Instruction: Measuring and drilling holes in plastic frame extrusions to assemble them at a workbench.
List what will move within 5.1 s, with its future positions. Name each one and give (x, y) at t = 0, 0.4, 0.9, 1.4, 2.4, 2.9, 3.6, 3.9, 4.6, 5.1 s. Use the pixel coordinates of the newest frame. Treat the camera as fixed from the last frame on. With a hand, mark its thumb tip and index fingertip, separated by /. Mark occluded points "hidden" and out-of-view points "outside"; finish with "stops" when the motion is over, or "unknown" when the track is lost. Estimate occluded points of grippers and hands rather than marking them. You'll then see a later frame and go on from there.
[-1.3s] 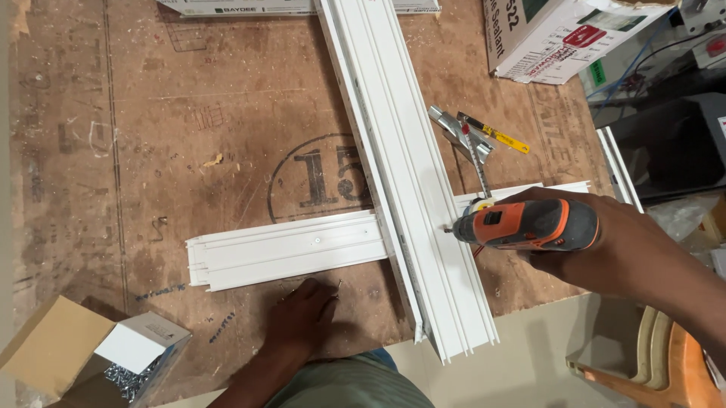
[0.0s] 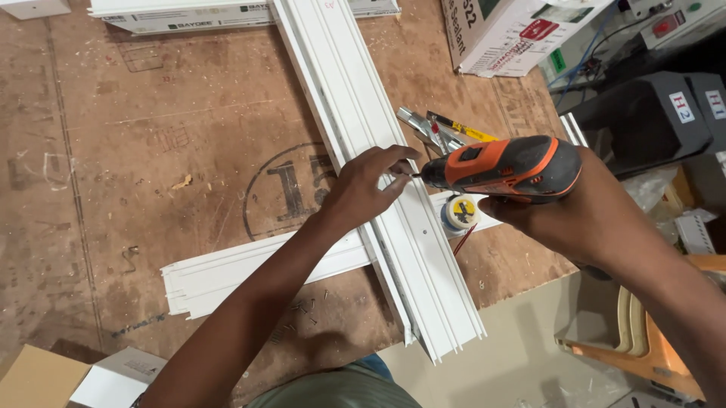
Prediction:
orange and black cordless drill: (508, 169) (500, 166) (496, 163) (489, 160) (489, 147) (489, 138) (476, 136) (471, 131) (471, 137) (465, 135)
left hand: (407, 178)/(416, 154) (405, 180)/(415, 152) (404, 182)/(414, 153) (389, 186)/(416, 148) (521, 170)/(526, 110) (515, 161)/(531, 142) (503, 165)/(516, 130) (496, 160)/(508, 114) (498, 163)/(505, 115) (492, 163)/(500, 116)
right hand: (483, 207)/(464, 170) (478, 204)/(459, 168) (470, 202)/(463, 166) (468, 202)/(462, 168) (461, 200)/(468, 165) (460, 196)/(469, 163) (464, 195)/(474, 144) (474, 194)/(480, 148) (476, 195)/(474, 155) (471, 192)/(472, 162)

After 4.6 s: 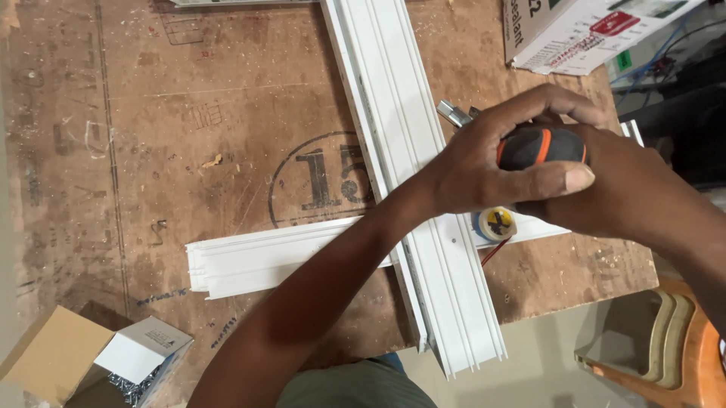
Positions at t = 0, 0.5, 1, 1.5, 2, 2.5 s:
orange and black cordless drill: (541, 151) (536, 149) (655, 198) (613, 265) (593, 268) (600, 289)
long white plastic frame extrusion: (408, 156) (408, 156) (408, 156) (408, 156) (408, 156) (447, 155)
left hand: (571, 184)/(583, 130) (564, 184)/(577, 130) (437, 146)/(439, 126) (479, 219)/(463, 151) (464, 203)/(450, 161) (438, 274)/(407, 232)
right hand: (529, 210)/(531, 166) (524, 207)/(528, 173) (602, 234)/(611, 190) (579, 276)/(623, 246) (548, 284)/(580, 259) (466, 305)/(452, 284)

